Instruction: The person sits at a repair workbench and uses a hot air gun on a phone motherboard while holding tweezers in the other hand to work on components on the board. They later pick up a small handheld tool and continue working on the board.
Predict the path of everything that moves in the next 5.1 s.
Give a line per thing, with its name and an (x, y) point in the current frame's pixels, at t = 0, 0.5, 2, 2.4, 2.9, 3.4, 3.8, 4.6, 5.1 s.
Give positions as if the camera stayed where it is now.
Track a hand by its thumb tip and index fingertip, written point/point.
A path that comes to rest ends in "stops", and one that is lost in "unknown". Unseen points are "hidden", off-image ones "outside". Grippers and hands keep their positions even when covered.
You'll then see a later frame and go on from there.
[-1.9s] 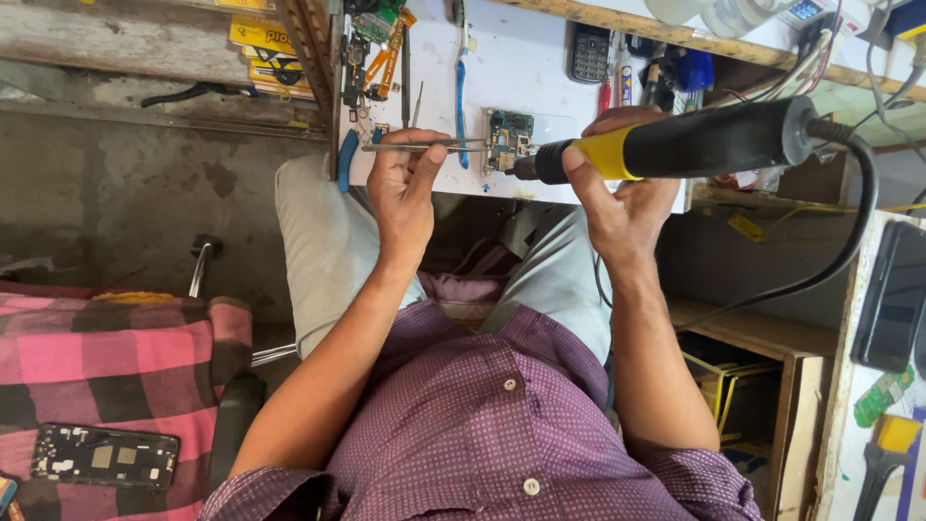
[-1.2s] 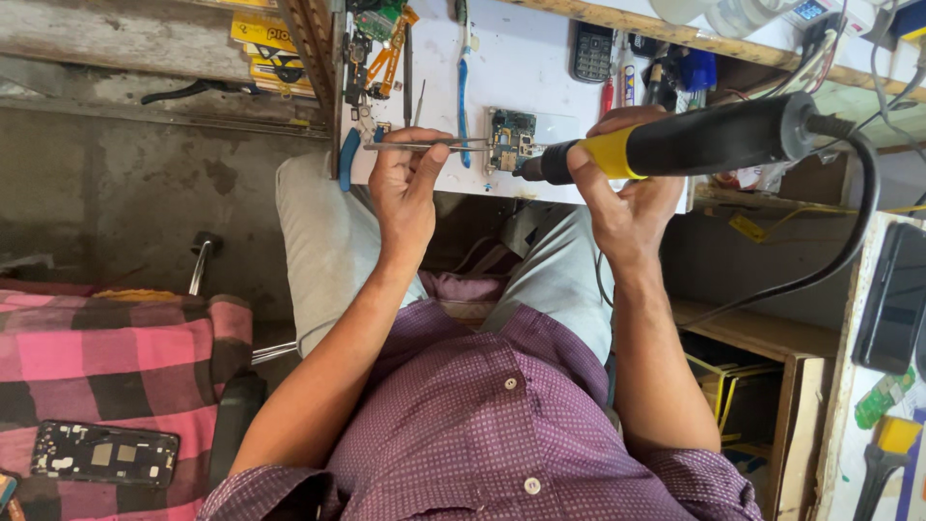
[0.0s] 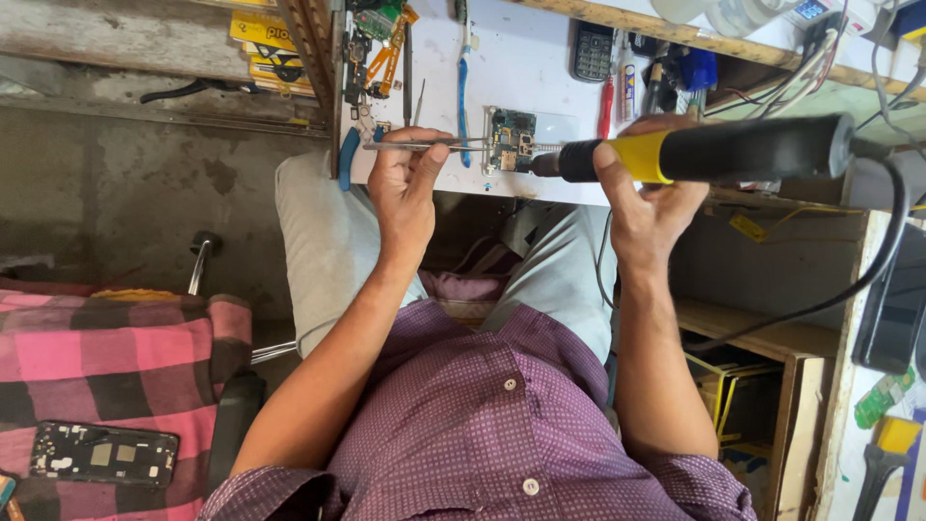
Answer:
black and yellow hot air gun: (694, 155) (687, 192) (683, 156) (680, 150) (663, 148) (665, 158) (666, 163) (671, 147) (648, 143)
metal tweezers: (427, 145) (417, 151) (417, 142) (415, 142) (411, 144) (407, 148) (408, 148) (406, 145) (400, 149)
left hand: (442, 146)/(433, 135) (432, 155)/(423, 143) (431, 143)/(424, 134) (430, 145)/(423, 134) (426, 146)/(417, 137) (423, 150)/(416, 141) (424, 151)/(417, 141) (422, 148)/(415, 137) (416, 152)/(409, 142)
right hand: (602, 154)/(632, 136) (613, 178)/(647, 168) (607, 147)/(638, 136) (599, 138)/(634, 127) (584, 142)/(614, 129) (582, 154)/(612, 141) (584, 159)/(613, 145) (587, 139)/(613, 129) (560, 139)/(593, 124)

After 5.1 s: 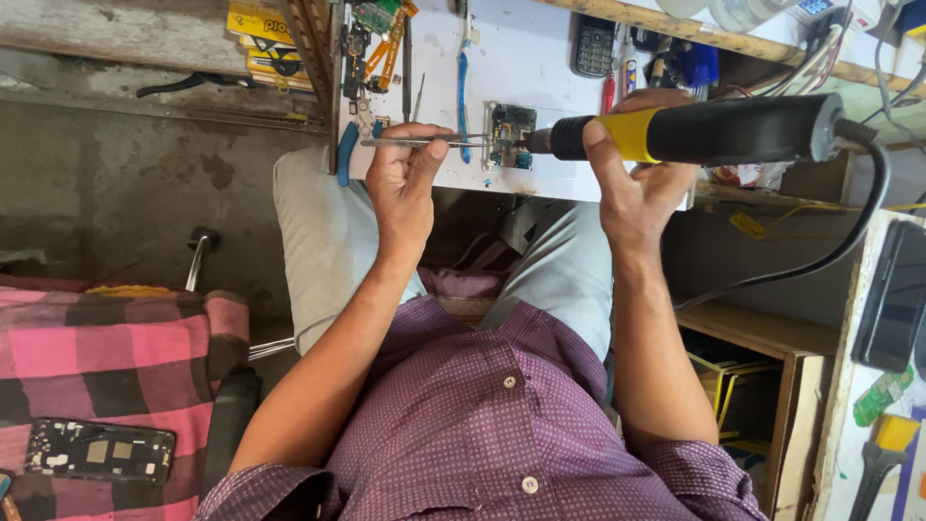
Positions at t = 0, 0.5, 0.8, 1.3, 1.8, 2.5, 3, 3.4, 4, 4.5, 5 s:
black and yellow hot air gun: (680, 133) (665, 139) (654, 141) (656, 138) (659, 139) (659, 122) (658, 106) (650, 96) (645, 92) (660, 104) (684, 110)
left hand: (440, 143)/(432, 133) (434, 144)/(427, 133) (432, 144)/(422, 135) (432, 144)/(427, 138) (426, 143)/(418, 131) (425, 134)/(415, 121) (422, 132)/(413, 117) (424, 133)/(414, 119) (424, 131)/(414, 117) (427, 138)/(417, 124) (432, 139)/(420, 124)
right hand: (590, 130)/(623, 114) (570, 142)/(603, 116) (560, 146)/(591, 130) (559, 146)/(591, 130) (562, 147)/(596, 125) (562, 134)/(592, 114) (560, 118)/(590, 100) (556, 111)/(588, 93) (555, 109)/(587, 89) (568, 118)/(598, 100) (588, 127)/(618, 102)

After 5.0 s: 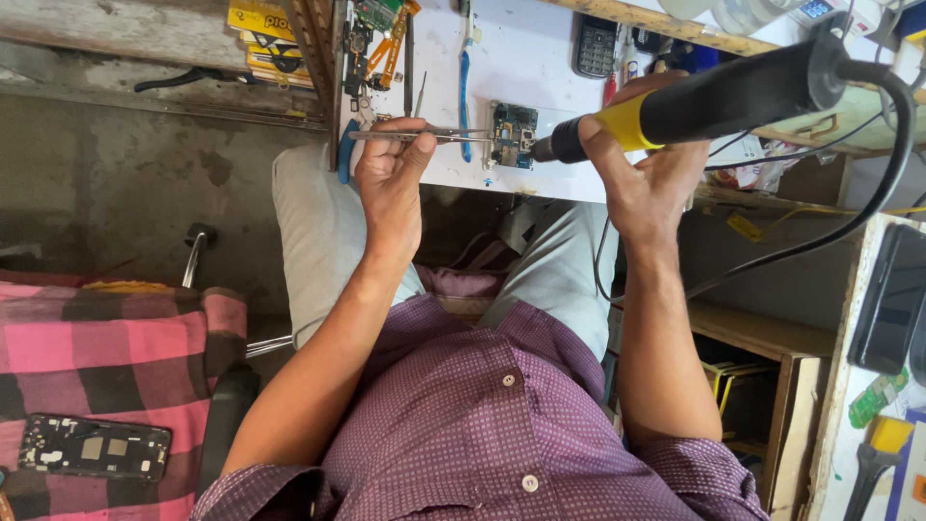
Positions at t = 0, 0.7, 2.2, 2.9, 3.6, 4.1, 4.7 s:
black and yellow hot air gun: (683, 111) (674, 109) (658, 102) (676, 108) (676, 124) stops
right hand: (587, 127)/(618, 103) (581, 128)/(610, 106) (567, 122)/(596, 102) (580, 127)/(610, 98) (585, 139)/(610, 120) stops

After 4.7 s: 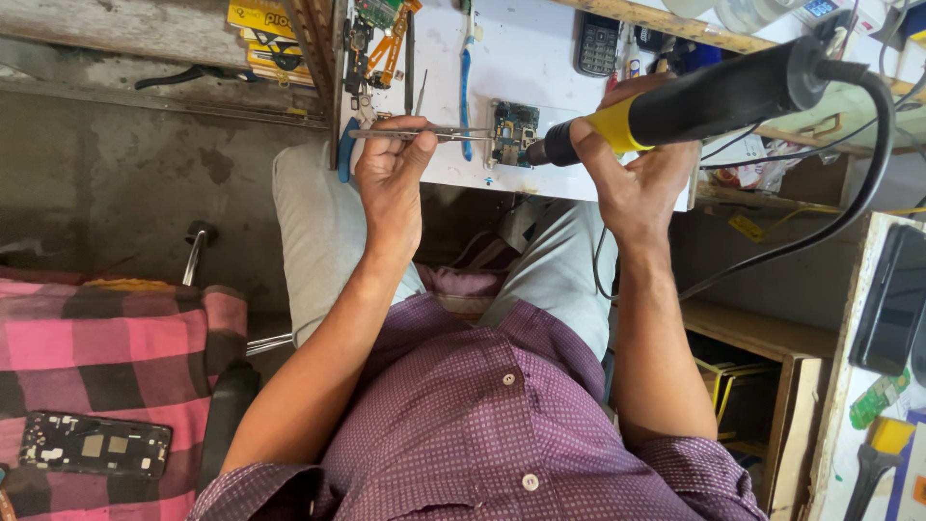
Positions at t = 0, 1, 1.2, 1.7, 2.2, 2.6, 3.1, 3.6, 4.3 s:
black and yellow hot air gun: (674, 113) (681, 97) (681, 97) (683, 88) (686, 84) (685, 77) (672, 73) (669, 73) (673, 86)
right hand: (579, 130)/(606, 106) (584, 116)/(613, 97) (584, 116)/(613, 94) (586, 106)/(615, 87) (586, 101)/(619, 84) (580, 99)/(614, 80) (567, 98)/(598, 77) (565, 100)/(597, 78) (571, 111)/(601, 83)

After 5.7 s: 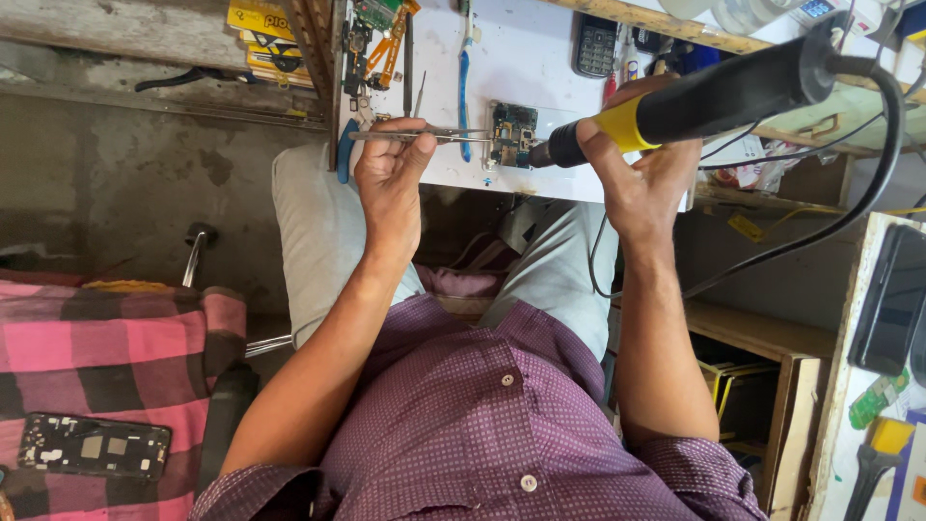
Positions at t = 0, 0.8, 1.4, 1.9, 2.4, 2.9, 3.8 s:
black and yellow hot air gun: (681, 110) (672, 103) (685, 93) (679, 87) (669, 84) (682, 94) (684, 120)
metal tweezers: (418, 135) (414, 133) (420, 126) (419, 131) (419, 133) (413, 133) (432, 155)
left hand: (430, 139)/(418, 125) (425, 138)/(413, 123) (431, 131)/(419, 115) (431, 135)/(419, 119) (430, 138)/(418, 122) (423, 136)/(413, 123) (447, 160)/(432, 147)
right hand: (586, 130)/(615, 104) (578, 126)/(605, 106) (584, 116)/(613, 96) (577, 112)/(608, 82) (571, 107)/(601, 82) (580, 116)/(608, 96) (587, 140)/(616, 112)

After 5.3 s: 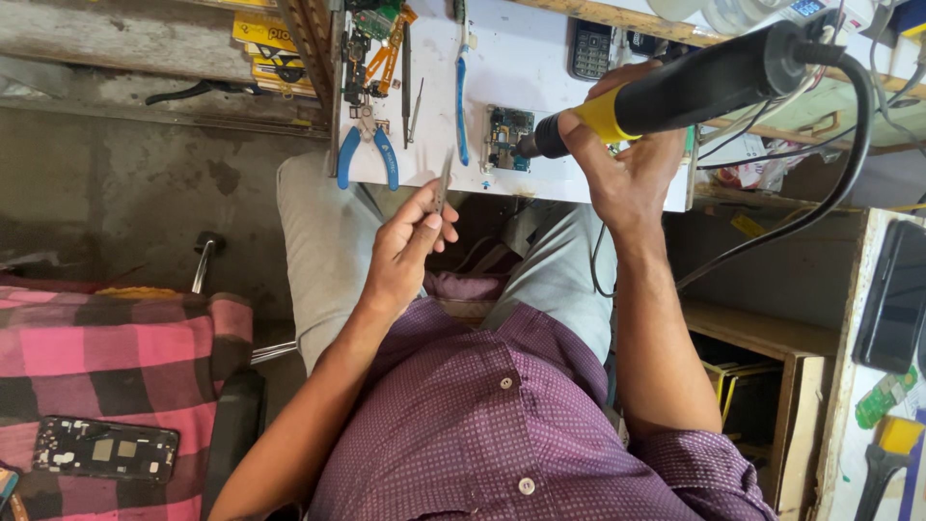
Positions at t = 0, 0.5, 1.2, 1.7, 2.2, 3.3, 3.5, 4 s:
black and yellow hot air gun: (658, 100) (656, 97) (647, 94) (652, 90) (671, 97) (666, 114) (663, 115) (647, 116)
metal tweezers: (441, 192) (455, 215) (467, 255) (469, 255) (469, 254) (469, 258) stops
left hand: (438, 217)/(445, 181) (448, 234)/(462, 221) (467, 261)/(472, 257) stops
right hand: (569, 122)/(595, 104) (565, 125)/(592, 98) (554, 123)/(583, 96) (561, 117)/(587, 97) (578, 120)/(610, 94) (574, 137)/(602, 109) (572, 139)/(601, 111) (560, 143)/(586, 115)

